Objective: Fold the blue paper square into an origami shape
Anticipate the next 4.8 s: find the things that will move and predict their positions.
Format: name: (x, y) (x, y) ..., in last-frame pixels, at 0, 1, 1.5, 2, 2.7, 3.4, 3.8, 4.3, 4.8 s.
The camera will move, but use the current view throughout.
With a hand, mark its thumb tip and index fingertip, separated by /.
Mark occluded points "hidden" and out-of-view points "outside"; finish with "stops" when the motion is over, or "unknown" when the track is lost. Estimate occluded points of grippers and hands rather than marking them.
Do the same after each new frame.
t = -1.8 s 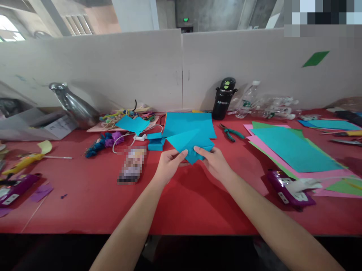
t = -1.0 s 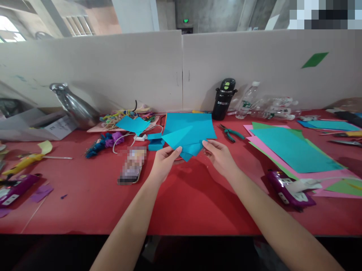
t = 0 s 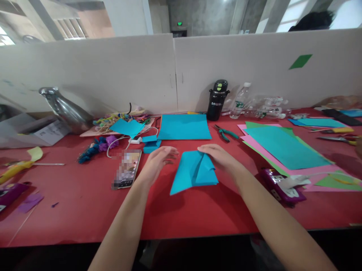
partly folded blue origami paper: (194, 170) (190, 160) (194, 164) (188, 164) (179, 155) (179, 155) (179, 156) stops
left hand: (171, 149)/(175, 152) (179, 155)/(175, 150) (182, 160)/(182, 145) (178, 153)/(176, 143) (172, 149)/(169, 141) (171, 147)/(167, 141) (173, 148)/(168, 140) (178, 152)/(165, 138) (177, 152)/(164, 139)
right hand: (197, 148)/(203, 155) (206, 154)/(194, 139) (196, 148)/(196, 150) (195, 153)/(191, 151) (197, 146)/(192, 140) (191, 151)/(190, 151) (191, 152)/(190, 153) (188, 156)/(187, 157) (187, 158)/(186, 157)

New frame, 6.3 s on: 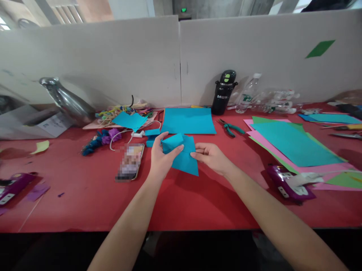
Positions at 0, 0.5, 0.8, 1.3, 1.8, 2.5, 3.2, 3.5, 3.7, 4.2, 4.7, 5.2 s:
partly folded blue origami paper: (183, 153) (179, 151) (181, 152) (182, 154) (181, 154) (183, 153) (200, 164) (202, 160) (202, 156) (203, 157) (200, 155) (200, 156)
left hand: (182, 146)/(169, 133) (178, 143)/(165, 131) (181, 146)/(168, 133) (175, 141)/(169, 134) (170, 138)/(169, 136) (179, 148)/(176, 132) (185, 155)/(186, 148) (191, 164)/(197, 165) (202, 172)/(207, 163) (181, 155)/(183, 153) (183, 157)/(183, 155) (186, 157)/(190, 157)
right hand: (189, 155)/(189, 153) (196, 142)/(191, 150) (189, 152)/(192, 156) (189, 153)/(192, 157) (189, 153)/(191, 157) (191, 154)/(196, 159) (202, 159)/(203, 160) (206, 154)/(205, 153) (208, 152)/(207, 151) (209, 153)/(209, 151) (205, 150)/(205, 146) (207, 155)/(207, 151)

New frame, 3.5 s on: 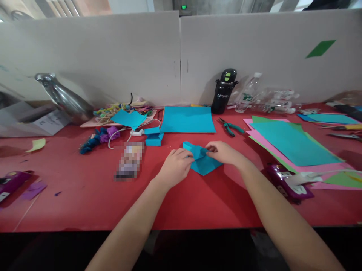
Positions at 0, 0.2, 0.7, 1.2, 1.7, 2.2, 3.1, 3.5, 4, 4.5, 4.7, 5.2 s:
left hand: (191, 163)/(196, 164) (202, 171)/(207, 162) (181, 154)/(182, 151) (183, 156)/(182, 154) (185, 156)/(190, 156) (199, 171)/(198, 154) (202, 173)/(200, 154) (204, 175)/(201, 156) (208, 177)/(204, 156) (209, 180)/(203, 156) (209, 180)/(204, 156) unknown
right hand: (205, 153)/(205, 152) (207, 151)/(206, 150) (209, 152)/(208, 150) (204, 149)/(204, 145) (206, 154)/(207, 150) (207, 154)/(206, 150) (208, 154)/(206, 151) (208, 154)/(205, 152) (207, 153)/(208, 152) (212, 161)/(209, 155) (213, 162)/(209, 156) (211, 160)/(209, 155)

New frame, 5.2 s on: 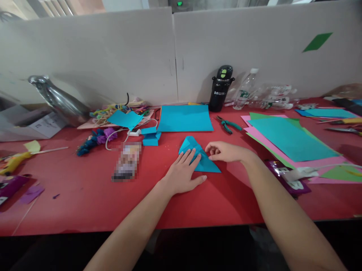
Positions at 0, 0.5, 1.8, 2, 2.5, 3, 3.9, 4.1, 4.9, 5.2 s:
partly folded blue origami paper: (199, 156) (199, 156) (198, 156) (197, 156) (198, 156) (198, 156) (197, 156) (197, 156) (190, 148) (186, 144)
right hand: (209, 158)/(207, 154) (206, 155)/(207, 152) (206, 155)/(207, 153) (206, 155)/(207, 153) (206, 156)/(207, 153) (206, 155)/(207, 153) (206, 156)/(206, 151) (206, 156)/(206, 150) (198, 154)/(189, 145) (197, 149)/(193, 145)

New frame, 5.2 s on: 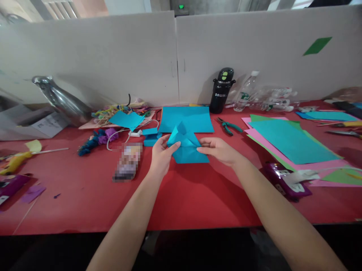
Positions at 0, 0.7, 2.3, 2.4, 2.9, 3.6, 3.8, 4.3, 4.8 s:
partly folded blue origami paper: (187, 145) (183, 144) (183, 140) (183, 140) (179, 141) stops
left hand: (180, 141)/(174, 134) (183, 144)/(174, 135) (186, 146)/(169, 131) (185, 146)/(170, 131) (176, 141)/(167, 133) (175, 140)/(166, 132) (173, 140)/(165, 132) (173, 140)/(165, 133) (175, 142)/(166, 133)
right hand: (198, 150)/(194, 147) (193, 146)/(193, 149) (189, 147)/(188, 150) (189, 147)/(186, 148) (190, 149)/(191, 150) stops

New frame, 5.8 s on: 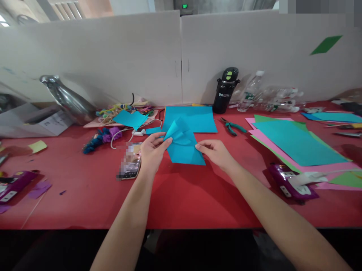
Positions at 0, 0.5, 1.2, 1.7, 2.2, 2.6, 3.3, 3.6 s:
partly folded blue origami paper: (183, 143) (183, 145) (184, 148) (191, 149) (196, 152) (195, 151) (186, 148) (186, 146)
left hand: (172, 139)/(166, 134) (175, 141)/(167, 134) (176, 141)/(169, 135) (197, 164)/(202, 155) (202, 169)/(200, 153) (185, 150)/(186, 144) (178, 141)/(173, 134) (175, 140)/(171, 133)
right hand: (196, 146)/(195, 149) (195, 147)/(194, 150) (195, 148)/(194, 152) (200, 153)/(199, 156) (203, 154)/(207, 158) (202, 150)/(204, 154) (196, 148)/(199, 153) (197, 146)/(199, 152)

